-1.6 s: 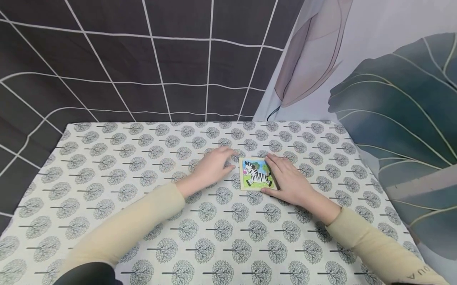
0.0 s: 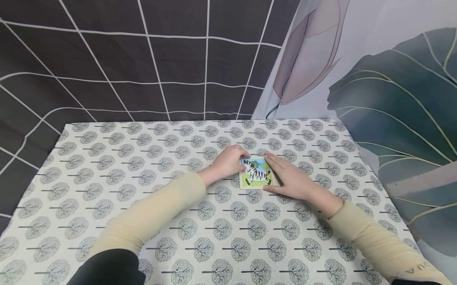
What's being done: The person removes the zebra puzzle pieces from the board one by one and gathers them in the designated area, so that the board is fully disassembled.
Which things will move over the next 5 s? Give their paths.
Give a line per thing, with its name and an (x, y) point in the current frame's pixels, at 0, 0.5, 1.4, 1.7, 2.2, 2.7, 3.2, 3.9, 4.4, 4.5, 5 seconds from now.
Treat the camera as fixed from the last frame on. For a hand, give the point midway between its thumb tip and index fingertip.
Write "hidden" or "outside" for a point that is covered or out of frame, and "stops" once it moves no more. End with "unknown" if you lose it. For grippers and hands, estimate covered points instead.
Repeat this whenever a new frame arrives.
blue puzzle piece with zebra ear: (246, 162) (246, 162) (242, 162) (227, 162) (195, 162) (178, 160) stops
left hand: (251, 163) (251, 163) (246, 156) (230, 158) (197, 156) (182, 155) (184, 155) (187, 148) (214, 147) (219, 147) (245, 156)

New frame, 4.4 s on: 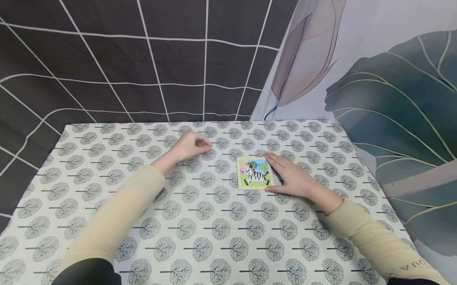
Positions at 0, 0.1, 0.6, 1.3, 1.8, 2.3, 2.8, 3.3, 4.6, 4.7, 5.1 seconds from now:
puzzle piece with dark green tree: (253, 164) (253, 164) (253, 164) (253, 164) (253, 163) (253, 163) (254, 163) (248, 162) (201, 159) stops
left hand: (212, 148) (218, 148) (243, 156) (251, 160) (251, 161) (252, 162) (254, 160) (248, 158) (200, 156) stops

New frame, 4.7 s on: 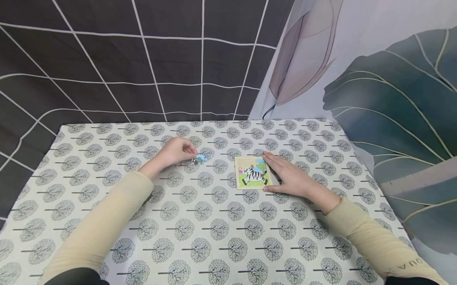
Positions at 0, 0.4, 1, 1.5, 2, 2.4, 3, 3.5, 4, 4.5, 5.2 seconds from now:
left hand: (198, 156) (198, 155) (215, 150) (244, 151) (259, 158) (261, 159) (261, 162) (260, 161) (260, 161) (261, 166) (261, 167)

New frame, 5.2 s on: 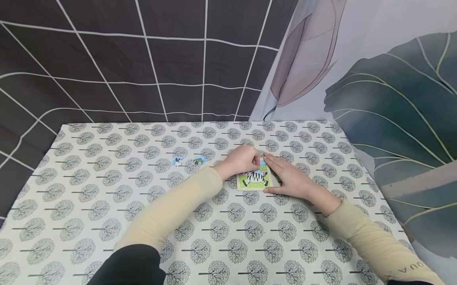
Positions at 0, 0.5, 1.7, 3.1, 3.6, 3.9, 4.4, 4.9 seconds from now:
sky and light green bush puzzle piece: (262, 165) (261, 163) (241, 160) (222, 159) stops
left hand: (262, 168) (260, 166) (240, 159) (220, 160) (219, 159) (219, 157) (230, 161) (242, 164)

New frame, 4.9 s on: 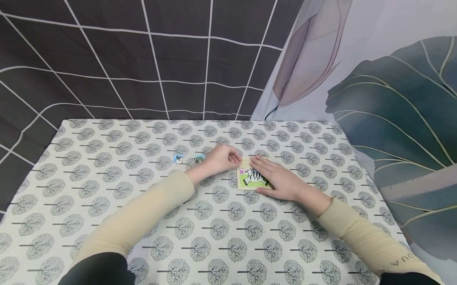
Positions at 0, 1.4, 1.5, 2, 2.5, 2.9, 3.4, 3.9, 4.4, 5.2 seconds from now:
puzzle piece with pink zebra muzzle: (244, 172) (244, 171) (244, 171) (245, 169) (245, 169) (223, 173) (192, 175) (177, 176) stops
left hand: (243, 164) (249, 173) (249, 173) (250, 169) (247, 168) (226, 171) (195, 173) (179, 172) (179, 172) (181, 166)

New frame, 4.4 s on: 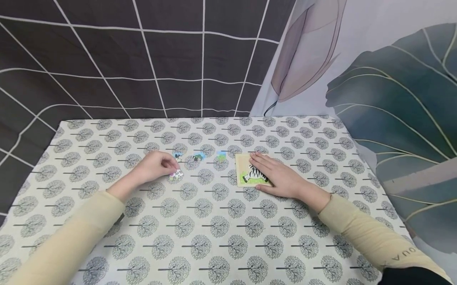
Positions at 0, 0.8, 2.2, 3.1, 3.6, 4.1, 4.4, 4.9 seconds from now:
left hand: (178, 171) (180, 165) (250, 159) (255, 164) (257, 169) (256, 170) (258, 167) (258, 163)

